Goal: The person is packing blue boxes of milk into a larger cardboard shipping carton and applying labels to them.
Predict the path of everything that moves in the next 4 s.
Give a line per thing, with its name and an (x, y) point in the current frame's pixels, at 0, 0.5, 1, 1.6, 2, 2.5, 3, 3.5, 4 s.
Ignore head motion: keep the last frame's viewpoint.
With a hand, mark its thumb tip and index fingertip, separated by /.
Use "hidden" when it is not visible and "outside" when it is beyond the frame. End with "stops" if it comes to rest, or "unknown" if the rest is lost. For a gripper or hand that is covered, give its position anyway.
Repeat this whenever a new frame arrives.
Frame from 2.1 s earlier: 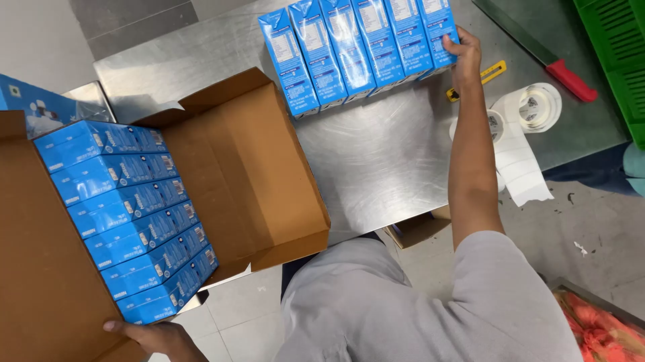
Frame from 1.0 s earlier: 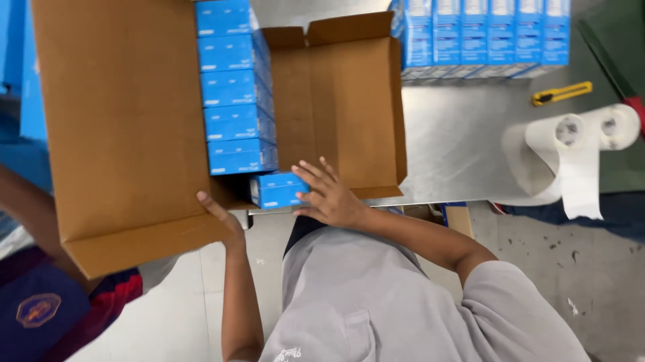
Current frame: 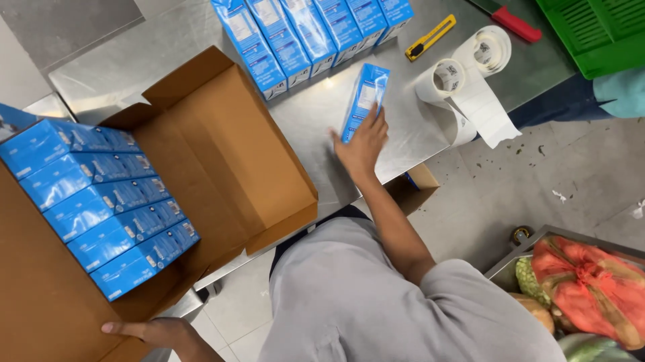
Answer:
blue milk carton: (365, 103) (399, 62) (411, 66) (417, 69) stops
blue milk carton: (144, 261) (144, 261) (144, 261) (144, 261) (189, 232) (355, 149) (374, 114) (382, 81) (394, 77)
open cardboard shipping carton: (141, 216) (142, 213) (136, 215) (123, 232) (117, 240) (135, 232) (146, 229) (138, 223) (133, 221)
left hand: (108, 332)/(101, 316) (111, 327)/(108, 315) (108, 325)/(106, 309) (116, 304)/(116, 295) (121, 309)/(108, 306) (102, 333)/(92, 323) (112, 334)/(92, 337) (106, 330)/(98, 330) (126, 298)/(123, 291)
right hand: (333, 132)/(377, 103) (403, 100)/(418, 62) (420, 96)/(424, 57) (142, 304)/(102, 271) (216, 234)/(212, 206) (386, 129)/(371, 108) (350, 148)/(373, 114) (385, 126)/(383, 83) (367, 112)/(380, 68)

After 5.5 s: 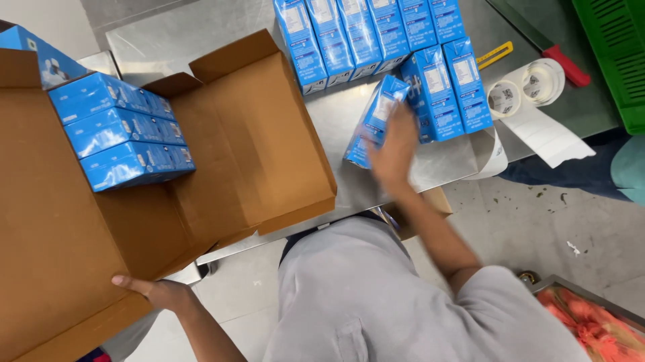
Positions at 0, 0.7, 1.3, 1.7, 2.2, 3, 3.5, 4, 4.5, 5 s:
blue milk carton: (376, 121) (411, 99) (415, 95) stops
blue milk carton: (136, 164) (136, 164) (136, 164) (195, 155) (352, 161) (378, 103) (387, 99) stops
blue milk carton: (123, 130) (123, 130) (123, 130) (123, 130) (123, 130) (123, 130) (123, 130) (134, 127) (282, 151) (359, 131)
open cardboard shipping carton: (151, 191) (156, 186) (148, 186) (153, 183) (148, 189) (138, 187) (142, 168) (136, 170) (141, 164) (141, 166)
left hand: (118, 282)/(109, 275) (125, 282)/(110, 281) (136, 262)/(131, 249) (129, 266)/(123, 256) (124, 272)/(114, 264) (116, 275)/(107, 266) (124, 256)/(117, 250) (116, 260)/(109, 253) (113, 256)/(97, 253) (115, 260)/(92, 262)
right hand: (362, 132)/(392, 102) (408, 139)/(412, 97) (131, 194)/(96, 146) (222, 162)/(198, 115) (388, 136)/(362, 122) (365, 136)/(375, 108) (213, 144)/(209, 93) (146, 135)/(132, 122) (326, 154)/(312, 127) (354, 110)/(360, 89)

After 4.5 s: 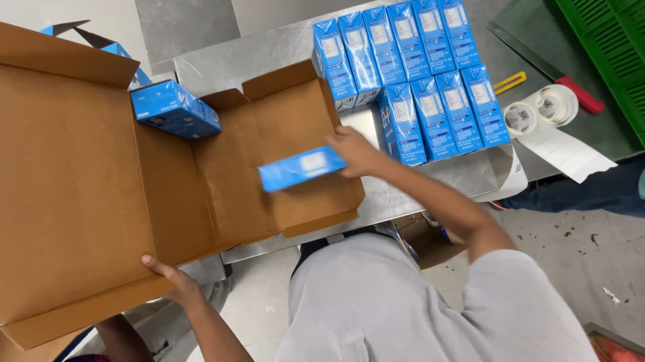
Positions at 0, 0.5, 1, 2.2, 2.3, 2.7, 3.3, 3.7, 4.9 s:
blue milk carton: (302, 168) (376, 150) (375, 149) (379, 127) (375, 125) (384, 118) stops
blue milk carton: (174, 109) (174, 109) (174, 109) (174, 109) (174, 109) (174, 109) (200, 146) (329, 135) (363, 131)
open cardboard shipping carton: (176, 176) (176, 178) (170, 186) (164, 190) (162, 191) (159, 196) (161, 187) (172, 189) (168, 193)
left hand: (146, 258)/(131, 256) (147, 262)/(127, 264) (134, 271)/(119, 275) (132, 278)/(128, 269) (136, 274)/(126, 276) (150, 271)/(135, 266) (156, 266)/(135, 271) (146, 275)/(128, 274) (147, 281)/(132, 282)
right hand: (344, 171)/(332, 145) (371, 130)/(377, 110) (372, 175)/(402, 172) (373, 154)/(382, 148) (369, 149)/(377, 141) (216, 167)/(219, 129) (227, 169)/(202, 131) (339, 145)/(333, 107) (349, 170)/(355, 146)

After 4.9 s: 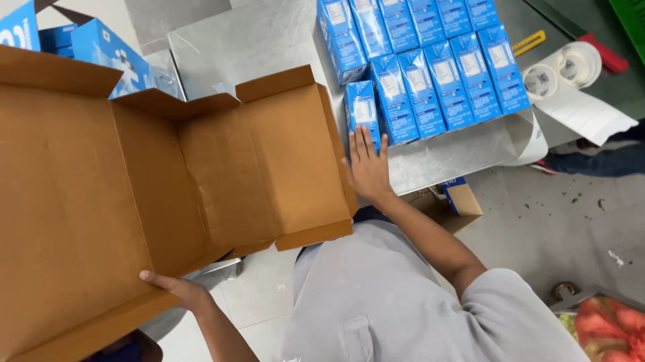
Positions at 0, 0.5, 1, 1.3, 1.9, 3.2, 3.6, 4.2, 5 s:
blue milk carton: (362, 117) (366, 98) (356, 110) stops
open cardboard shipping carton: (161, 186) (180, 178) (205, 172) (176, 185) stops
roll of white QR labels: (539, 82) (539, 82) (525, 90) (508, 97) (550, 107) (398, 150) (398, 154) (398, 162) (403, 172)
left hand: (144, 276)/(130, 276) (143, 272)/(133, 264) (221, 260)/(199, 264) (438, 192)/(423, 174) (501, 162)/(495, 160) (354, 173)/(353, 163) (355, 171)/(354, 159) (350, 174)/(352, 161) (385, 156)/(375, 148)
right hand: (347, 158)/(353, 133) (357, 143)/(353, 117) (521, 122)/(529, 90) (516, 116)/(516, 113) (551, 131)/(551, 121) (377, 162)/(381, 150) (361, 164)/(361, 156) (362, 161)/(362, 160) (393, 134)/(393, 141)

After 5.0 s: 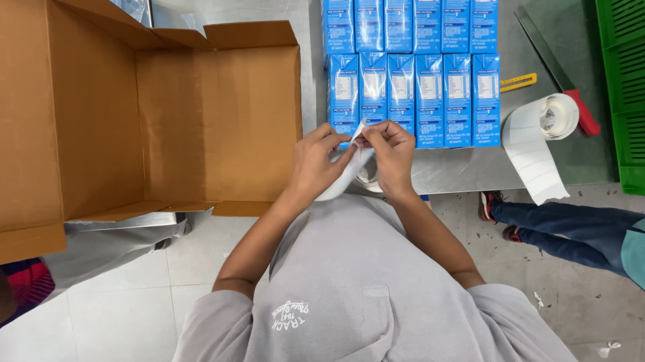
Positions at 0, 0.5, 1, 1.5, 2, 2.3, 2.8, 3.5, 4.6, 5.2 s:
roll of white QR labels: (369, 169) (370, 171) (370, 171) (370, 171) (372, 166) (371, 160) (370, 160) (367, 165) (364, 163) (356, 165)
white QR code label: (359, 134) (343, 125) (344, 122) (342, 120) (341, 110) stops
left hand: (355, 149)/(348, 138) (339, 129)/(339, 134) (327, 123)/(330, 131) (323, 123)/(327, 128) (368, 190)/(364, 169) (344, 156)/(348, 146) (336, 154)/(346, 146) (351, 151)/(351, 152) (346, 151)/(347, 151) (312, 169)/(319, 155)
right hand: (370, 129)/(367, 136) (370, 120)/(369, 113) (346, 115)/(353, 110) (342, 106)/(366, 91) (354, 128)/(376, 85) (391, 128)/(401, 117) (367, 144)/(369, 132) (366, 151)/(362, 146) (370, 157)/(365, 152) (385, 157)/(391, 148)

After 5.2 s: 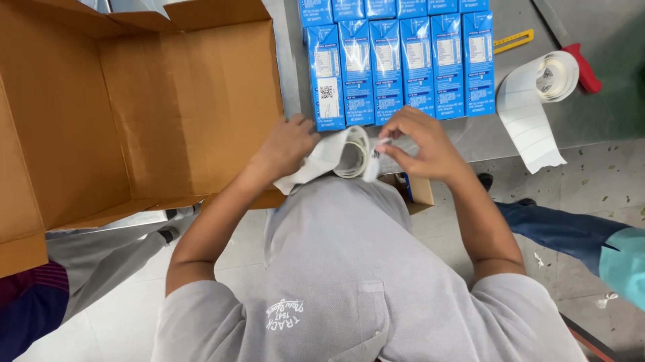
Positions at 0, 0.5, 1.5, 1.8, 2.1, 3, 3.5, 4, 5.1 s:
roll of white QR labels: (350, 154) (369, 157) (369, 158) (371, 160) (372, 161) (360, 144) (358, 160) (347, 158) (347, 163)
white QR code label: (375, 159) (363, 110) (360, 93) (361, 96) (376, 91) stops
left hand: (303, 161)/(310, 146) (345, 170)/(350, 165) (349, 172)/(350, 168) (351, 174)/(351, 169) (345, 173)/(344, 164) (333, 124)/(330, 120) (283, 108)/(280, 114) (230, 108)/(228, 114) (316, 147)/(307, 140)
right hand: (378, 148)/(384, 139) (361, 104)/(362, 93) (358, 103)/(354, 74) (352, 80)/(378, 34) (363, 129)/(399, 75) (372, 174)/(378, 156) (367, 181)/(374, 169) (354, 178)/(360, 161) (324, 95)/(321, 95)

